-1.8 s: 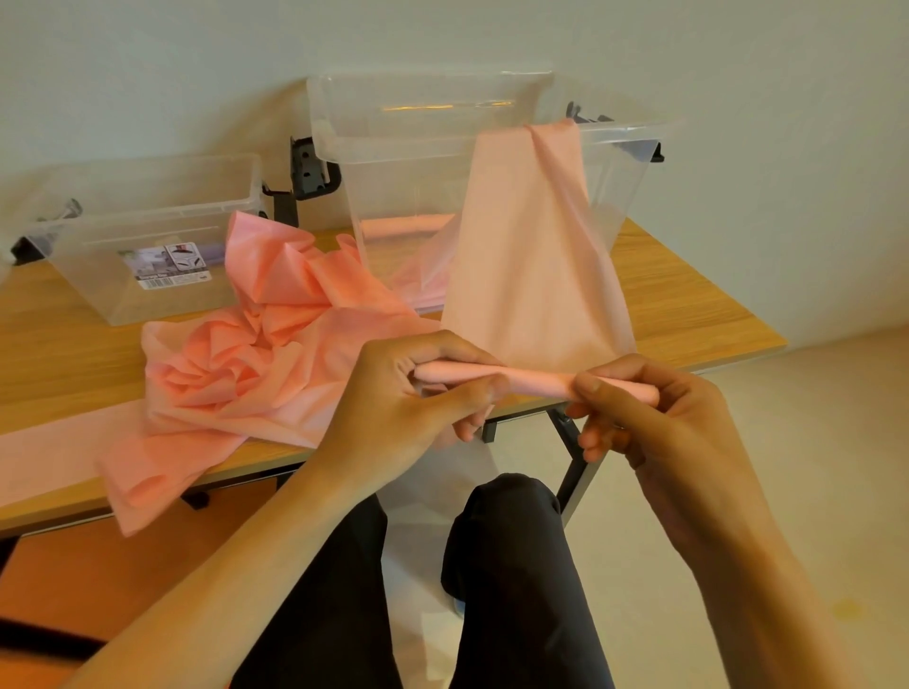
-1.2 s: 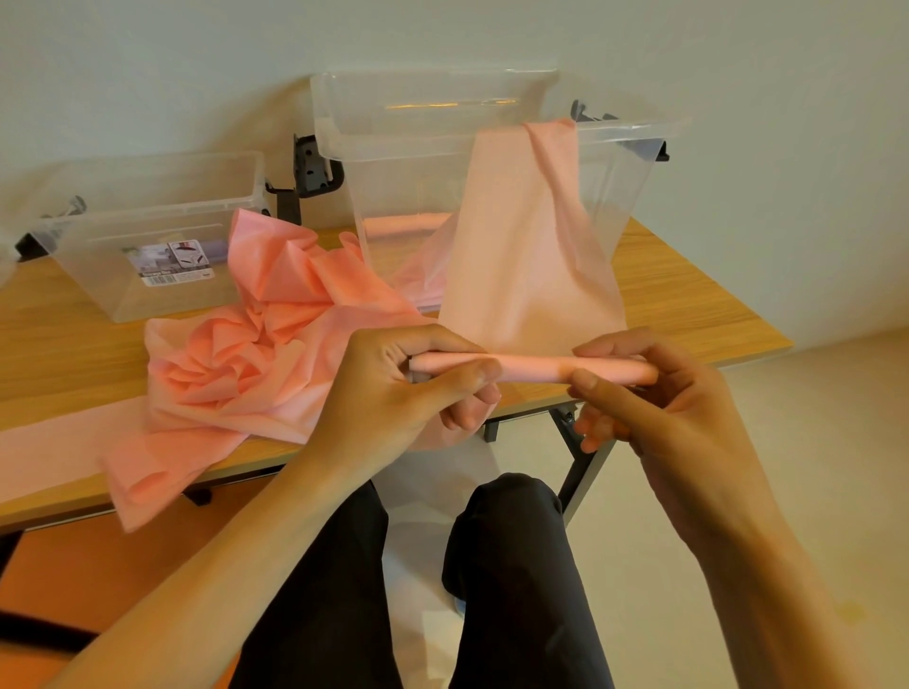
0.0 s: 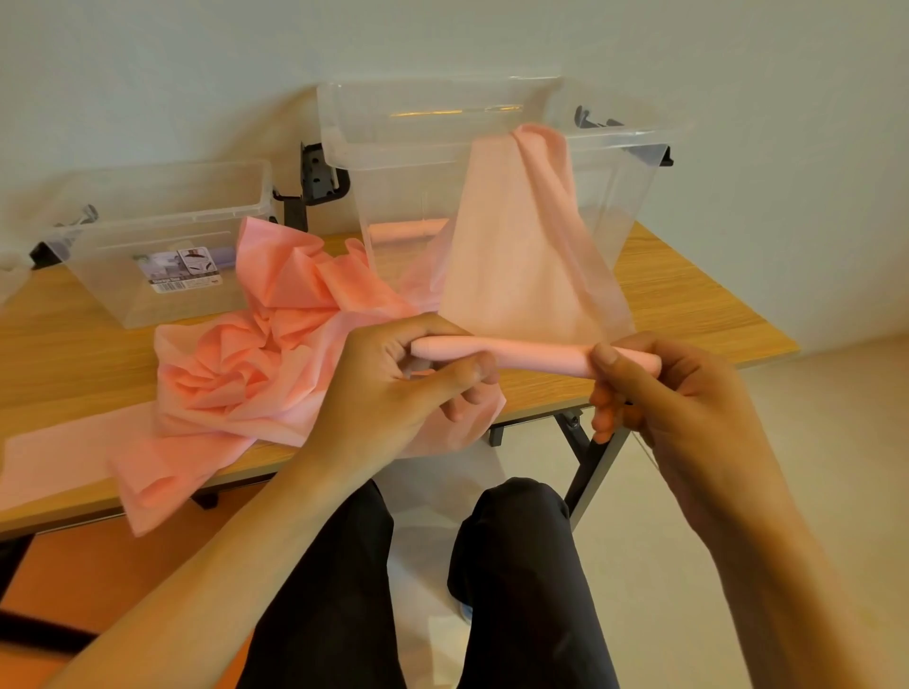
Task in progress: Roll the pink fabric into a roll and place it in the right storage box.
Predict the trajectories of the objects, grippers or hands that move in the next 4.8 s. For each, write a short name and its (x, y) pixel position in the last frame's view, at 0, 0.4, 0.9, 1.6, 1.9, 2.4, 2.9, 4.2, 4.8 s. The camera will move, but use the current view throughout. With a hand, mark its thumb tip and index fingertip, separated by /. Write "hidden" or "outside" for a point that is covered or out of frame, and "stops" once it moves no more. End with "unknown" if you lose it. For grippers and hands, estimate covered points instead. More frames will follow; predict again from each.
pink fabric strip with rolled end: (537, 330) (537, 333) (514, 336) (507, 332) (505, 348) (502, 354) (496, 350) (506, 330) (510, 318)
left hand: (486, 362)/(489, 354) (487, 359)/(495, 354) (465, 355)/(468, 351) (470, 353)/(472, 345) (466, 365)/(469, 383) (463, 376)/(468, 381) (471, 383)/(474, 370) (465, 363)/(469, 349) (462, 350)/(464, 337)
right hand: (605, 352)/(588, 367) (589, 363)/(579, 377) (581, 372)/(566, 372) (569, 361)/(555, 374) (556, 368)/(548, 371) (553, 387)/(550, 399) (505, 163)/(530, 161) (504, 124)/(519, 95) (580, 112)/(565, 105)

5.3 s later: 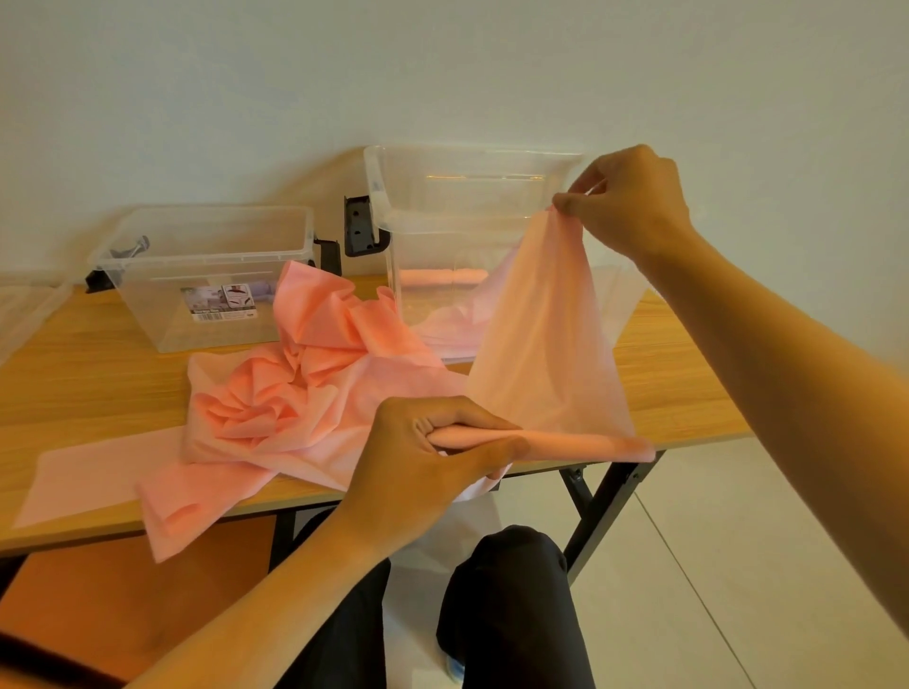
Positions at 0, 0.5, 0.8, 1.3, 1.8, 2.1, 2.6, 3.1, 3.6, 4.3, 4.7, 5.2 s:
pink fabric strip with rolled end: (547, 406) (535, 392) (556, 410) (551, 419) (500, 380) (536, 415) (528, 428) (527, 444) (529, 438) (530, 422) (537, 401) (538, 391)
left hand: (513, 442)/(518, 429) (503, 438)/(508, 421) (525, 445)/(528, 437) (525, 454)/(528, 443) (469, 427)/(474, 411) (500, 451)/(504, 436) (495, 460)/(502, 449) (484, 494)/(486, 459) (486, 469)/(490, 460) (489, 463)/(497, 448) (480, 435)/(494, 414) (473, 424)/(486, 410)
right hand: (556, 189)/(567, 194) (563, 141)/(566, 162) (629, 198)/(613, 211) (610, 201)/(613, 212) (535, 146)/(515, 143) (593, 198)/(572, 204) (622, 368)/(592, 367) (589, 510)/(577, 477) (589, 488)/(578, 473) (581, 470)/(583, 413) (603, 452)/(589, 421) (631, 441)/(607, 411)

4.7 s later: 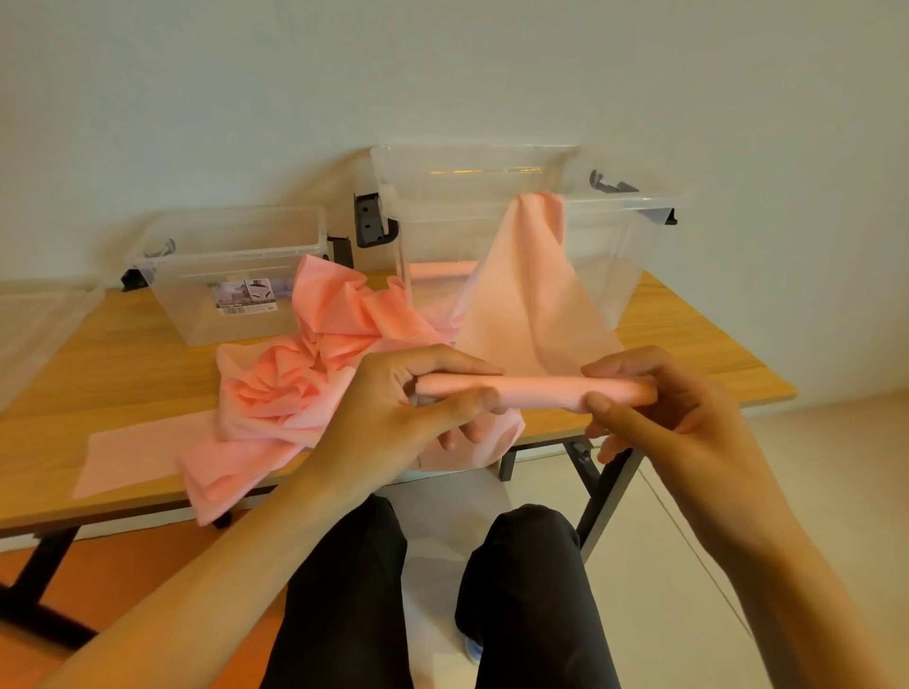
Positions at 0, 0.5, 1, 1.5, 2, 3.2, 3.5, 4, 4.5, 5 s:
pink fabric strip with rolled end: (537, 361) (537, 349) (548, 356) outside outside outside (551, 132) (529, 352) (542, 367) (539, 369)
left hand: (486, 392)/(499, 375) (480, 380)/(491, 369) (484, 401)/(498, 373) outside outside outside (461, 91)/(470, 128) (461, 385)/(481, 370) (490, 390)/(500, 382) (495, 407)/(499, 397)
right hand: (597, 402)/(585, 378) (620, 388)/(600, 366) (625, 387)/(602, 386) outside outside outside (649, 96)/(605, 128) (604, 378)/(584, 370) (622, 395)/(603, 392) (606, 401)/(589, 391)

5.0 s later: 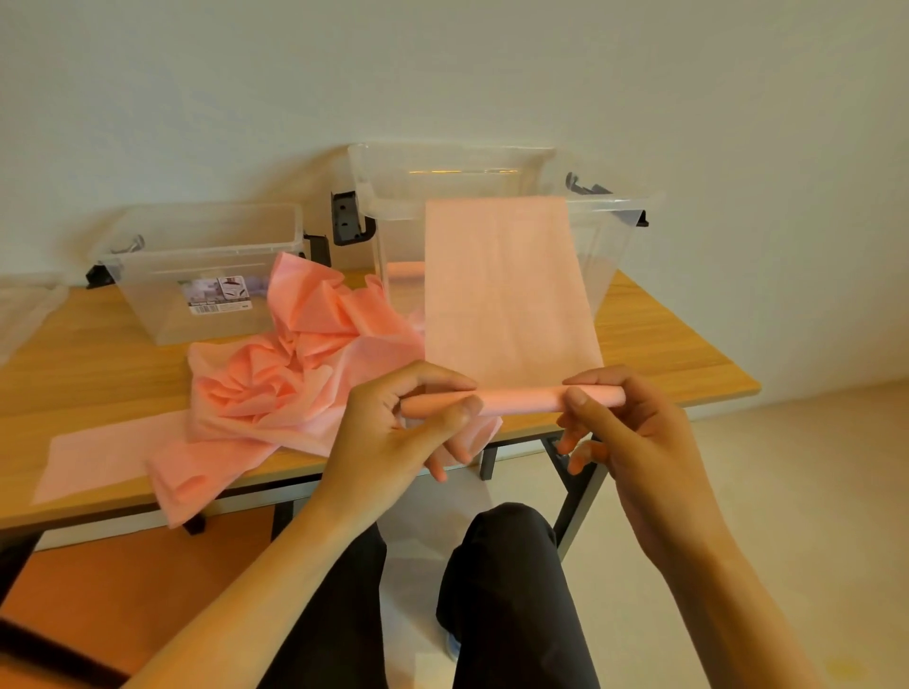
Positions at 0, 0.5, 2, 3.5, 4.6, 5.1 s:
pink fabric strip with rolled end: (513, 365) (512, 360) (512, 356) (517, 344) (511, 351) (509, 347)
left hand: (469, 403)/(474, 393) (475, 403)/(471, 378) (474, 391)/(478, 373) (469, 373)/(476, 359) (471, 388)/(477, 371) (471, 387)/(475, 364)
right hand: (576, 395)/(562, 386) (573, 387)/(560, 382) (570, 380)/(561, 378) (571, 370)/(560, 368) (573, 366)/(557, 370) (568, 365)/(554, 360)

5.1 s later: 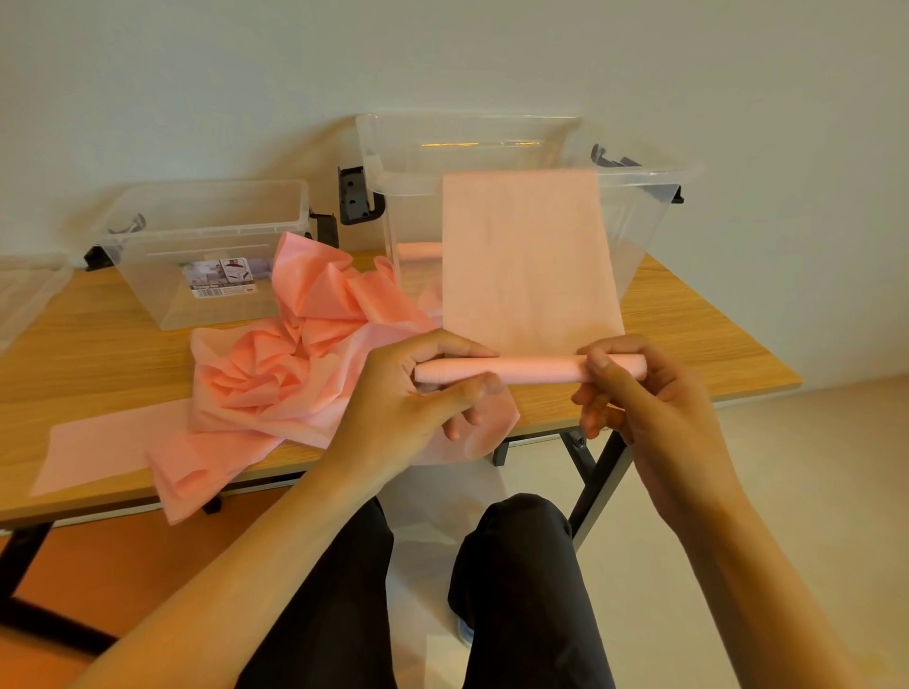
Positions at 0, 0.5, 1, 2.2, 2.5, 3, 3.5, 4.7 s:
pink fabric strip with rolled end: (531, 338) (529, 331) (535, 329) (545, 319) (542, 319) (542, 321) (542, 314) (541, 308)
left hand: (489, 382)/(493, 357) (479, 366)/(485, 359) (484, 371)/(493, 359) (496, 378)/(497, 347) (493, 366)/(497, 348) (495, 356)/(500, 330) (497, 346)/(477, 312) (484, 339)/(482, 333)
right hand: (598, 360)/(581, 353) (590, 358)/(580, 339) (592, 359)/(579, 342) (606, 339)/(592, 335) (603, 344)/(601, 328) (606, 339)/(602, 338) (604, 335)/(600, 332) (602, 320)/(594, 314)

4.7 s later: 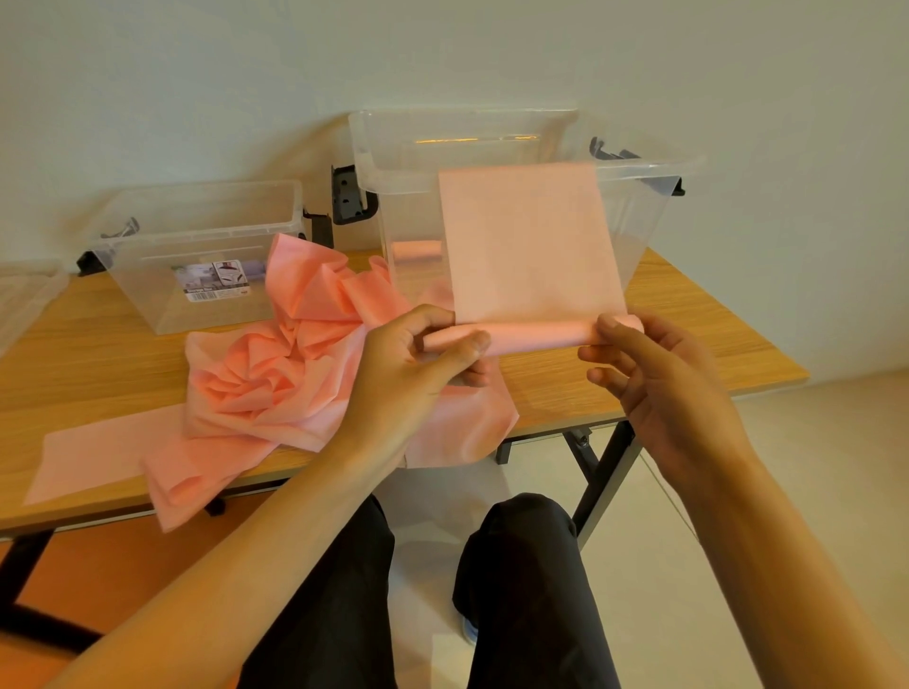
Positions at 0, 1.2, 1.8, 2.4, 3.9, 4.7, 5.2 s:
pink fabric strip with rolled end: (537, 307) (541, 306) (547, 310) (547, 306) (550, 298) (556, 289) (557, 290)
left hand: (479, 340)/(477, 333) (494, 320)/(482, 322) (500, 344)/(471, 308) (485, 332)/(482, 349) (503, 343)/(507, 333) (505, 325)/(509, 318) (506, 326)/(508, 305)
right hand: (600, 318)/(592, 312) (595, 319)/(586, 317) (609, 315)/(618, 297) (603, 326)/(595, 322) (606, 310)/(603, 294) (605, 306)/(608, 291) (605, 303)/(606, 301)

